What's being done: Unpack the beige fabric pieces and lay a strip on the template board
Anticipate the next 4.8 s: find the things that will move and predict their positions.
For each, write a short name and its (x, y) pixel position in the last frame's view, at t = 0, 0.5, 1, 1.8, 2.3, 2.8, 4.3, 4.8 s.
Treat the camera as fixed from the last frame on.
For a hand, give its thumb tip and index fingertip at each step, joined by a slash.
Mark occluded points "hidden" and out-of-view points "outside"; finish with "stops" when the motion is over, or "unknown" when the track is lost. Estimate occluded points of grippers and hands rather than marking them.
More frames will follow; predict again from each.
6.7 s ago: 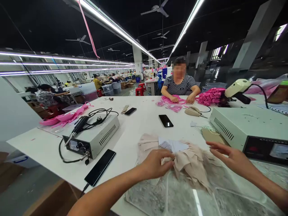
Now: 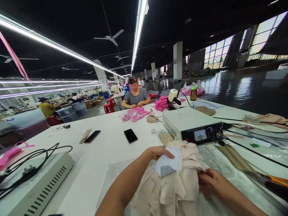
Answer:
bundle of beige fabric pieces: (173, 180) (192, 185) (190, 185) (189, 188) (189, 187) (191, 181) (177, 159) (175, 160)
white printed paper pattern: (166, 162) (170, 155) (166, 146) (157, 141) stops
left hand: (172, 158)/(173, 153) (176, 167)/(172, 150) (168, 153)/(166, 150) (191, 182)/(197, 169) (172, 167)/(181, 162) (175, 159)/(175, 154) (187, 163)/(185, 150) (187, 167)/(183, 151)

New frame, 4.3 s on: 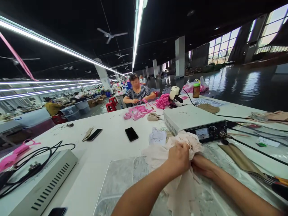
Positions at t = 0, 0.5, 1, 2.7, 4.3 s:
bundle of beige fabric pieces: (178, 157) (176, 157) (173, 154) (177, 162) (179, 162)
left hand: (188, 160)/(186, 148) (187, 165)/(184, 149) (194, 167)/(190, 153) (165, 149)/(168, 148) outside/(157, 215)

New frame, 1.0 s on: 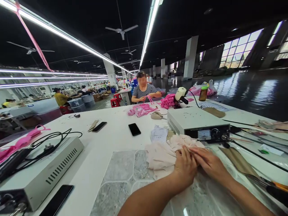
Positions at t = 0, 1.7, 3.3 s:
bundle of beige fabric pieces: (173, 151) (177, 159) (179, 157)
left hand: (193, 166)/(190, 153) (166, 146)/(169, 145) outside/(154, 200)

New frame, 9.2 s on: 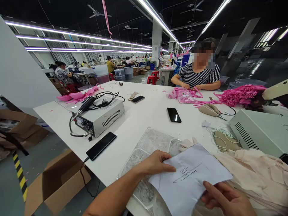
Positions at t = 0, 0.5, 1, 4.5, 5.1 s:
white printed paper pattern: (188, 176) (189, 177) (189, 176) (157, 137) (157, 137)
left hand: (177, 172)/(175, 168) (178, 173)/(176, 169) (177, 172)/(176, 169) (180, 196)/(192, 194) outside

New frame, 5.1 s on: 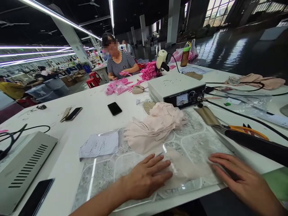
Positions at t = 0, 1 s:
single beige fabric strip: (182, 167) (204, 162)
left hand: (163, 185)/(170, 176) (194, 179)/(200, 171)
right hand: (215, 167)/(209, 160) (223, 164)/(217, 160)

